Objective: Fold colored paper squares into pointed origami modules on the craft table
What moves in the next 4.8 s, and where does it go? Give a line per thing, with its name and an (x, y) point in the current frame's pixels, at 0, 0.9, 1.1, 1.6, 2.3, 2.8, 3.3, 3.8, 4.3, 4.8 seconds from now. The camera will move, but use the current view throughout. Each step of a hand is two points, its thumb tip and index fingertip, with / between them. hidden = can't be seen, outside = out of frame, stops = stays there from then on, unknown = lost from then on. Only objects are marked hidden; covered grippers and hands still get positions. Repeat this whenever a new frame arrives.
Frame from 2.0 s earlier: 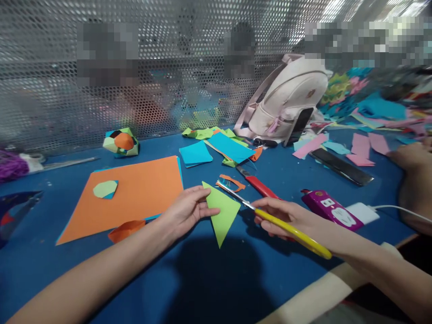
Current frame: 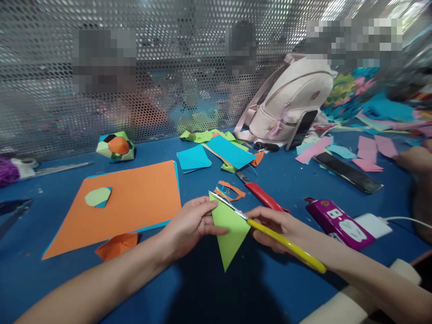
lime green paper square: (229, 230) (233, 232) (233, 232) (232, 232) (223, 221) (214, 214) (218, 216) (219, 218) stops
scissors with yellow and red handles: (265, 229) (268, 232) (269, 232) (270, 228) (230, 186) (257, 208) (267, 228) (266, 229) stops
left hand: (218, 203)/(224, 205) (222, 204)/(225, 207) (222, 205)/(224, 207) (223, 206)/(225, 206) (206, 188)/(215, 192) (208, 200)/(210, 199) (212, 202)/(214, 201) (213, 203)/(215, 203) (214, 204)/(214, 204) (215, 205)/(213, 206)
right hand: (250, 235)/(243, 227) (250, 237)/(244, 228) (250, 237)/(245, 230) (251, 231)/(250, 223) (231, 187)/(228, 177) (245, 214)/(236, 196) (255, 238)/(241, 221) (252, 238)/(240, 220) (252, 239)/(238, 221) (254, 243)/(240, 222)

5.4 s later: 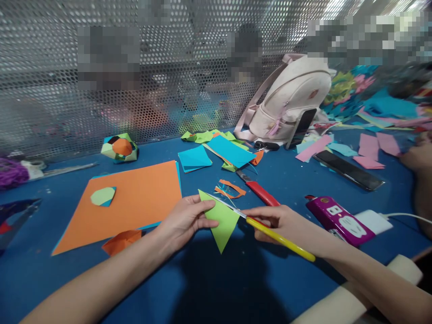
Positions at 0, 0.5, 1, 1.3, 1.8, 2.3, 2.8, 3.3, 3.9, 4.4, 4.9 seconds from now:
lime green paper square: (221, 219) (219, 217) (193, 226) (185, 245) (182, 244) (180, 239) (180, 240) (178, 233) (174, 248) (186, 238) (191, 243)
scissors with yellow and red handles: (260, 227) (251, 195) (228, 185) (228, 170) (225, 167) (229, 164) (234, 169) (240, 174) stops
left hand: (217, 203)/(216, 205) (212, 202)/(212, 196) (183, 212)/(177, 212) (177, 230)/(175, 225) (173, 229)/(173, 224) (172, 228)/(171, 223) (171, 228)/(170, 225) (173, 224)/(179, 223) (173, 230)/(185, 218) (175, 247)/(187, 228) (180, 245)/(190, 233)
right hand: (248, 237)/(236, 218) (250, 200)/(243, 183) (229, 187)/(228, 170) (227, 172)/(232, 164) (225, 169)/(230, 164) (227, 166)/(234, 160) (222, 182)/(225, 180) (192, 231)/(196, 237) (175, 270)/(175, 247) (192, 218)/(201, 224) (199, 233)/(196, 227)

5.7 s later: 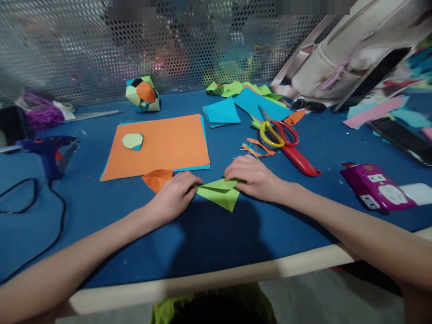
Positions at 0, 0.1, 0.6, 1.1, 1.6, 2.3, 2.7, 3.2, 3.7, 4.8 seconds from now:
left hand: (196, 186)/(202, 187) (196, 186)/(202, 188) (196, 187)/(201, 191) (192, 188)/(195, 194) (192, 188)/(196, 194) (194, 188)/(196, 193) (195, 188)/(197, 192) (195, 188)/(197, 193) (196, 189)/(197, 192) (192, 184)/(194, 190)
right hand: (232, 179)/(227, 184) (234, 180)/(227, 185) (226, 191)/(222, 192) (231, 195)/(221, 197) (232, 198)/(222, 199) (233, 200)/(223, 200) stops

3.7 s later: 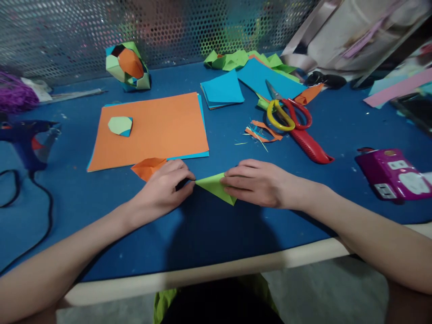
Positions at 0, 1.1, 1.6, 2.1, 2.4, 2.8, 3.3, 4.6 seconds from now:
lime green paper square: (220, 187) (220, 187) (220, 186) (220, 185) (225, 184) (228, 175) (225, 182) (220, 183)
left hand: (193, 180)/(195, 182) (188, 174)/(191, 180) (223, 225)/(222, 197) (226, 231)/(224, 198) (231, 240)/(228, 202) (233, 241)/(230, 205) (230, 240)/(231, 202) (224, 239)/(231, 194)
right hand: (234, 192)/(225, 191) (236, 191)/(226, 190) (236, 192)/(225, 190) (240, 191)/(227, 189) (261, 181)/(250, 181) (220, 215)/(210, 184) (236, 212)/(246, 169) (220, 218)/(223, 175)

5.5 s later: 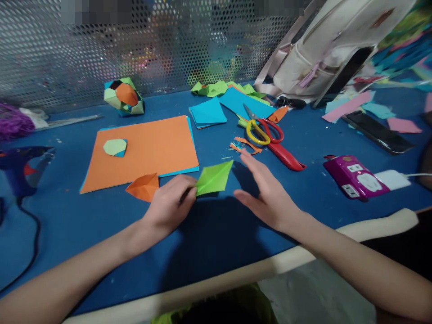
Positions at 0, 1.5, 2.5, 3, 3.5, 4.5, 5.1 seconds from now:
lime green paper square: (214, 178) (213, 205) (215, 206) (214, 206) (214, 204) (201, 183) (196, 193)
left hand: (193, 189)/(197, 192) (185, 189)/(191, 194) (207, 211)/(215, 204) (211, 213)/(212, 202) (204, 208)/(201, 197) (189, 184)/(182, 167) (183, 182)/(185, 174)
right hand: (234, 193)/(236, 157) (237, 195)/(234, 201) (226, 205)/(220, 206) (228, 204)/(220, 204) (244, 205)/(236, 206) (205, 167)/(208, 176) (200, 179)/(202, 177)

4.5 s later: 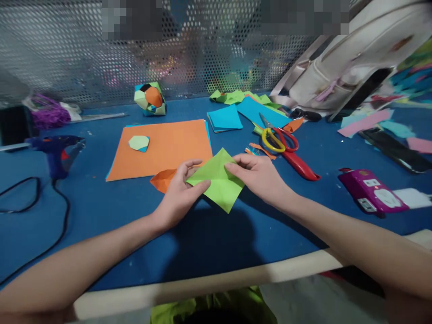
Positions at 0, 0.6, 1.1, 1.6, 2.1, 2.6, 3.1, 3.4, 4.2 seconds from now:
lime green paper square: (220, 181) (214, 190) (213, 184) (224, 202) (213, 186) (213, 189) (212, 190) stops
left hand: (209, 181)/(202, 165) (203, 179)/(204, 172) (209, 190)/(211, 169) (209, 201)/(223, 189) (201, 175)/(207, 173) (204, 177)/(211, 174) (215, 191)/(216, 175) (215, 194)/(218, 179) (208, 194)/(215, 177)
right hand: (226, 166)/(227, 175) (219, 177)/(219, 176) (222, 173)/(223, 175) (219, 181)/(221, 176) (221, 174)/(224, 173) (223, 174)/(224, 175) (221, 176)/(224, 177) stops

